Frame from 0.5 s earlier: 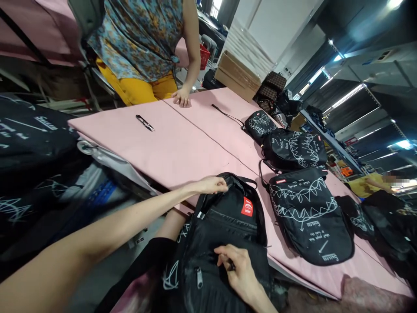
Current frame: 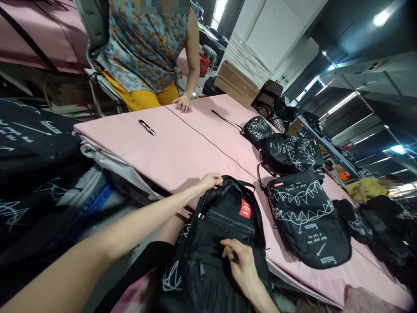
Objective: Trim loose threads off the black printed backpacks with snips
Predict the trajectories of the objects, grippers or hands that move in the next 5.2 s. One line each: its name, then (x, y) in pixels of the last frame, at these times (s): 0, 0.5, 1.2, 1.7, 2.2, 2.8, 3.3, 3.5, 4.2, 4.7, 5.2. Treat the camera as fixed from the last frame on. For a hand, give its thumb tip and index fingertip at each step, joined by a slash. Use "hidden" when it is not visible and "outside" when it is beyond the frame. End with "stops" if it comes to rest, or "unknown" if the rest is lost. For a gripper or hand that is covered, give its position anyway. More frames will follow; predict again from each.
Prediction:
black printed backpack: (218, 252) (215, 254) (216, 248) (216, 254) (228, 273) (240, 278) (234, 254) (227, 242) (221, 253) (226, 249) (251, 269)
thread snips: (235, 256) hidden hidden hidden hidden (291, 224) (300, 218) (293, 226) (269, 248) (272, 255) (288, 245)
left hand: (225, 181)/(222, 183) (224, 178)/(219, 181) (223, 182)/(219, 184) (154, 159)/(150, 163) (234, 216)/(235, 208) (239, 224)/(231, 211) (217, 199)/(214, 187) (206, 204)/(201, 210) (260, 246)/(260, 241) (265, 226)/(269, 221) (245, 242)/(253, 241)
right hand: (228, 253)/(219, 244) (235, 191)/(235, 188) (228, 188)/(230, 191) (237, 198)/(238, 193) (272, 234)/(265, 227) (288, 222)/(282, 221) (298, 217)/(292, 211) (284, 240)/(276, 235) (265, 244)/(262, 243) (266, 249)/(263, 251) (283, 242)/(277, 238)

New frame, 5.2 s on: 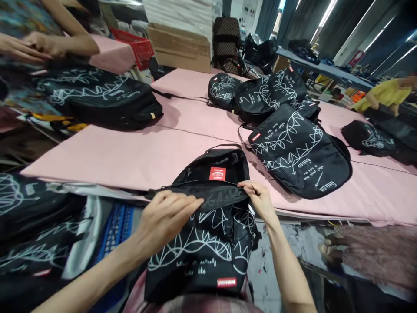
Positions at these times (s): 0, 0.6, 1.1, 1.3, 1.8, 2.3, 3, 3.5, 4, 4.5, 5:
black printed backpack: (203, 228) (195, 238) (199, 238) (203, 232) (208, 217) (211, 213) (203, 232) (200, 232) (204, 233) (204, 232) (208, 230)
thread snips: (255, 190) (266, 201) (269, 199) (260, 210) (266, 211) (268, 217) (254, 237) (199, 283) (203, 286) (251, 239) (261, 223)
left hand: (187, 207)/(201, 202) (155, 211)/(164, 204) (150, 206)/(167, 200) (192, 194)/(201, 185) (249, 217)/(250, 212) (240, 148)/(238, 150) (168, 201)/(168, 197) (163, 204)/(162, 206) (178, 164)/(182, 159) (190, 153)/(185, 163) (191, 152)/(189, 162)
right hand: (248, 190)/(243, 188) (252, 200)/(251, 201) (256, 198)/(254, 194) (254, 206)/(254, 199) (260, 207)/(257, 209) (261, 211)/(259, 216) (244, 233)/(241, 230) (201, 284)/(184, 285) (202, 287)/(184, 287) (235, 235)/(231, 232) (246, 219)/(249, 217)

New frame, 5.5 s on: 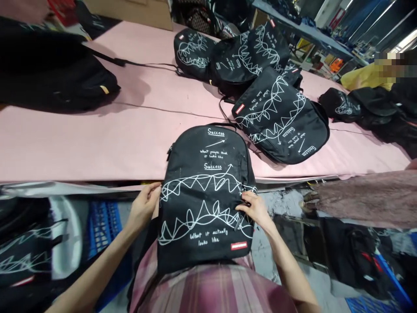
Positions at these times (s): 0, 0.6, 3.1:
black printed backpack: (207, 198) (208, 198) (188, 210)
thread snips: (246, 203) (248, 226) hidden
left hand: (160, 189)/(162, 186) (239, 199)/(243, 187) (184, 259)/(176, 282)
right hand: (239, 203)/(239, 198) (241, 224)/(237, 218) (193, 276)/(201, 272)

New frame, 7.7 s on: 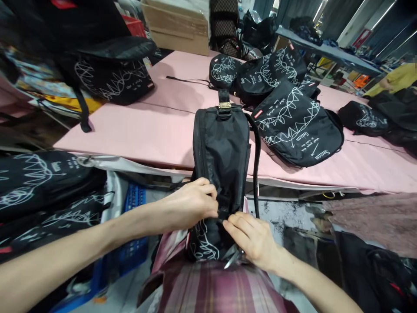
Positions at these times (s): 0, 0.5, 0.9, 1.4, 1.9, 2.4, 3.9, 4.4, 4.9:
black printed backpack: (220, 178) (217, 176) (222, 174) (225, 175) (226, 176) (241, 177) (244, 179) (239, 177) (225, 180)
thread snips: (235, 256) (244, 236) (252, 192) hidden hidden hidden hidden (270, 208) hidden
left hand: (217, 216)/(211, 217) (212, 227)/(213, 224) (212, 222)/(216, 221) (214, 221)/(220, 221) (212, 225)/(228, 216) (223, 229)/(239, 223) (228, 231)/(243, 223) (218, 229)/(236, 219) (217, 212)/(216, 234)
right hand: (234, 235)/(223, 225) (242, 226)/(223, 229) (247, 198)/(249, 187) (234, 202)/(233, 203) (252, 201)/(248, 198) (250, 207)/(246, 207) (248, 206)/(249, 210) (257, 214)/(258, 196) (223, 231)/(222, 229)

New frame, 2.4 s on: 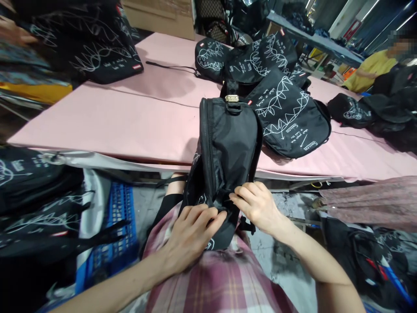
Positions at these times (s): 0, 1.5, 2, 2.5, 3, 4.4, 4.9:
black printed backpack: (227, 170) (230, 172) (225, 170) (210, 173) (211, 170) (192, 162) (192, 164)
left hand: (208, 223)/(225, 216) (214, 225)/(229, 216) (203, 223)/(222, 212) (202, 207)/(200, 228) unknown
right hand: (235, 200)/(232, 199) (234, 198)/(236, 203) (243, 207)/(244, 188) (208, 226)/(207, 223) (215, 225)/(208, 216) (195, 181)/(193, 177) (190, 182)/(187, 180)

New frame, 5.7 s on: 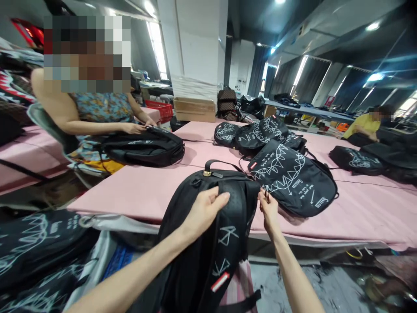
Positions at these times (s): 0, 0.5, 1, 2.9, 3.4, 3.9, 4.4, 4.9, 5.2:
black printed backpack: (205, 239) (227, 193) (223, 196) (244, 250) (251, 229) (220, 180) (226, 184) stops
thread snips: (267, 197) (281, 208) (274, 212) outside outside (270, 202) (270, 200) (248, 246) (267, 183)
left hand: (230, 190)/(228, 196) (202, 217)/(195, 228) (206, 216)/(198, 229) unknown
right hand: (258, 192)/(257, 189) (267, 199)/(278, 207) (273, 194)/(269, 188) outside outside (271, 187)/(268, 196) (261, 185)/(266, 170) (248, 224)/(234, 215) (269, 173)/(261, 157)

